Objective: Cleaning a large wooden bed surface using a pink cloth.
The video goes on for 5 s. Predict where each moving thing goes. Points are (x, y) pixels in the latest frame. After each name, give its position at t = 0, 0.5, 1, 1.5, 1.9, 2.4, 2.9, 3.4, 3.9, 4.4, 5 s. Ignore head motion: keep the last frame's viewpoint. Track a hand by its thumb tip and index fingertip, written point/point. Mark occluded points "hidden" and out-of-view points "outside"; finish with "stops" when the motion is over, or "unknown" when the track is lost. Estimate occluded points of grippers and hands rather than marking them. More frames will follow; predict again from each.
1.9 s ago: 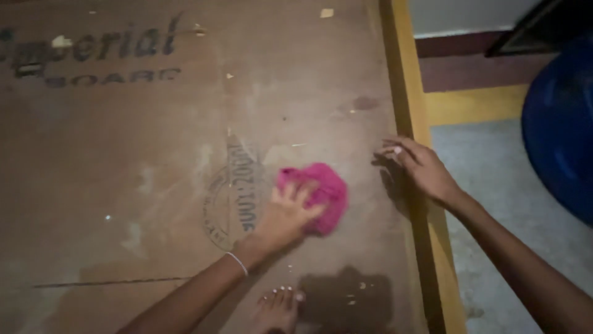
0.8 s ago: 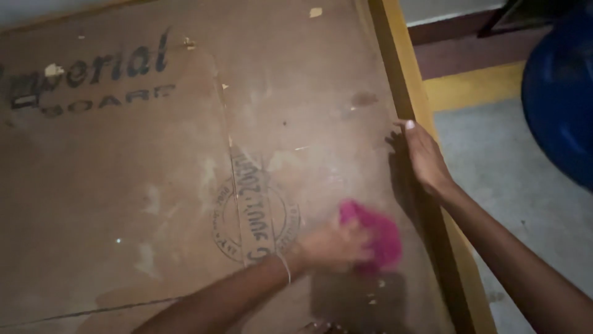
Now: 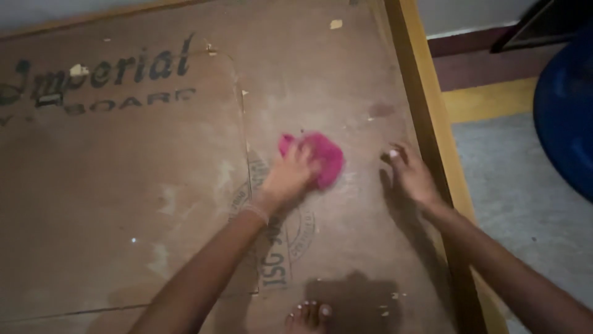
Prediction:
pink cloth: (314, 160) (373, 213) (337, 165) (376, 212) (399, 218) (327, 158) (447, 274) (417, 180) (423, 215) (362, 83) (367, 102)
left hand: (313, 188)/(321, 174) (356, 230)/(370, 223) (339, 190)/(352, 161) (358, 235)/(376, 225) (377, 228)/(387, 231) (329, 179)/(343, 157) (429, 290)/(448, 284) (409, 202)/(424, 190) (410, 228)/(421, 217) (361, 119)/(379, 86) (360, 128)/(375, 109)
right hand: (395, 152)/(393, 143) (410, 165)/(417, 132) (406, 166)/(398, 128) (399, 156)/(391, 135) (414, 139)/(398, 130) (444, 127)/(423, 120) (426, 144)/(410, 130) (446, 150)/(430, 132) (439, 151)/(440, 126) (414, 158)/(422, 125) (405, 159)/(411, 127)

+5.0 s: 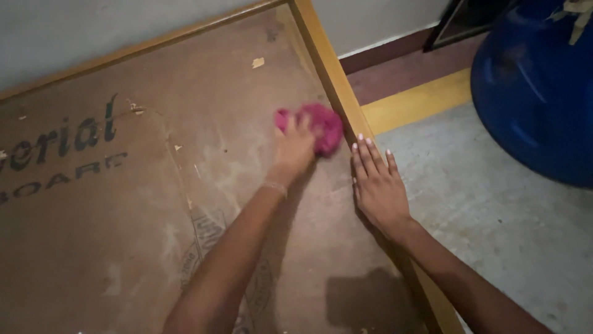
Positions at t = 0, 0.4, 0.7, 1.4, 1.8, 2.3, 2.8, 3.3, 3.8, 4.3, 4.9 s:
pink cloth: (312, 129) (336, 253) (287, 137) (247, 148) (264, 187) (285, 309) (207, 131) (244, 185) (312, 252) (241, 202) (238, 272)
left hand: (310, 155)/(321, 134) (324, 272)/(331, 263) (294, 162)/(299, 141) (261, 170)/(260, 144) (269, 211)/(280, 183) (264, 324)/(274, 308) (220, 163)/(224, 133) (256, 207)/(263, 177) (298, 264)/(313, 253) (251, 228)/(253, 194) (243, 304)/(251, 277)
right hand: (356, 180)/(356, 148) (342, 159)/(338, 130) (341, 159)/(337, 127) (337, 162)/(333, 128) (337, 167)/(331, 132) (360, 156)/(340, 133) (358, 168)/(342, 135) (357, 173)/(341, 142) (343, 190)/(325, 157) (327, 191)/(304, 168) (268, 189)/(248, 165)

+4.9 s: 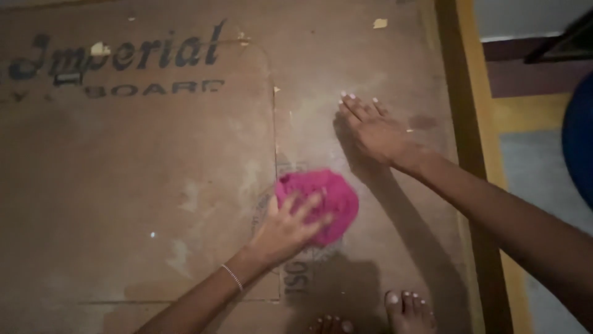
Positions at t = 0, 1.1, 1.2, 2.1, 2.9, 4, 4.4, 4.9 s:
pink cloth: (317, 206) (283, 146) (279, 180) (209, 136) (234, 192) (240, 262) (113, 208) (84, 226)
left hand: (313, 236)/(332, 213) (287, 182)/(298, 151) (278, 206)/(291, 182) (222, 148)/(217, 121) (234, 219)/(239, 205) (239, 280)/(241, 261) (131, 222)/(120, 204) (116, 245)/(99, 221)
right hand: (359, 135)/(345, 105) (344, 154)/(331, 118) (345, 152)/(331, 118) (347, 160)/(334, 126) (279, 148)/(260, 119) (252, 159)/(230, 140) (239, 171)/(211, 152) (245, 170)/(219, 150)

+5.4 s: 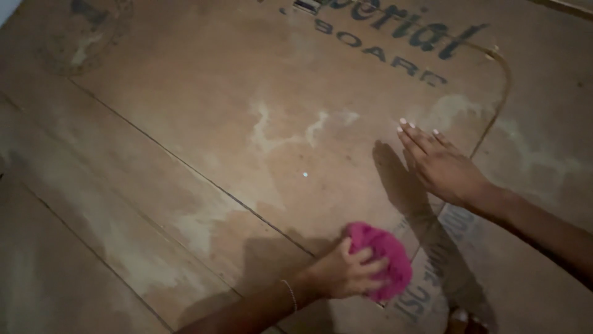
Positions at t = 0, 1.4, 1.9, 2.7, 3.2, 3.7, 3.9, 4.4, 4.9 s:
pink cloth: (379, 261) (313, 170) (375, 232) (329, 180) (237, 141) (193, 173) (222, 162) (171, 172) (255, 204)
left hand: (368, 272)/(389, 267) (314, 188)/(331, 170) (368, 255)/(386, 242) (327, 201)/(343, 179) (250, 171)/(250, 146) (209, 187)/(208, 168) (231, 186)/(233, 164) (197, 183)/(182, 160) (251, 221)/(253, 208)
right hand: (419, 166)/(403, 130) (419, 163)/(412, 129) (420, 160)/(411, 125) (425, 165)/(410, 128) (424, 169)/(412, 133) (419, 167)/(407, 131) (415, 166)/(404, 132) (438, 162)/(427, 124) (429, 148)/(418, 111)

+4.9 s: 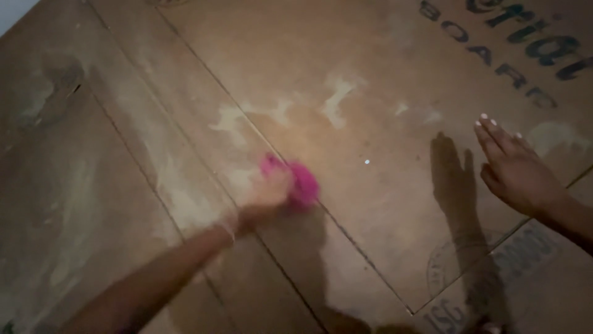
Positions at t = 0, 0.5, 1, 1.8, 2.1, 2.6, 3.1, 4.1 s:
pink cloth: (293, 182) (324, 218) (344, 182) (427, 224) (459, 130) (507, 129) (459, 192) (522, 132)
left hand: (286, 197)/(290, 186) (293, 179)/(285, 161) (327, 193)/(331, 180) (409, 238)/(422, 236) (448, 159)/(468, 133) (506, 156)/(514, 138) (448, 222)/(462, 214) (517, 152)/(518, 147)
right hand: (487, 166)/(485, 126) (488, 164)/(485, 125) (488, 160)/(485, 119) (538, 161)/(543, 121) (566, 170)/(567, 126) outside outside outside

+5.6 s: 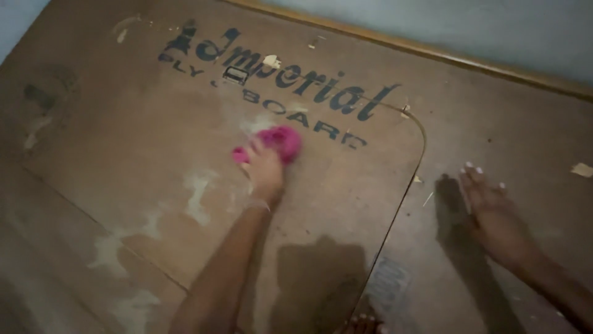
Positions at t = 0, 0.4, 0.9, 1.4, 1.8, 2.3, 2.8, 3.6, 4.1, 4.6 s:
pink cloth: (271, 147) (347, 221) (318, 169) (307, 141) (440, 292) (517, 109) (506, 192) (526, 286) (579, 215) outside
left hand: (279, 165)/(272, 153) (335, 231)/(340, 218) (304, 174)/(315, 150) (316, 164)/(316, 132) (416, 299)/(422, 302) (503, 136)/(540, 114) (487, 210)/(508, 201) (499, 276)/(514, 275) (550, 225)/(562, 218) outside
right hand: (474, 218)/(462, 171) (472, 222)/(465, 172) (489, 229)/(478, 179) (508, 236)/(502, 188) (560, 248)/(569, 199) outside outside outside outside outside

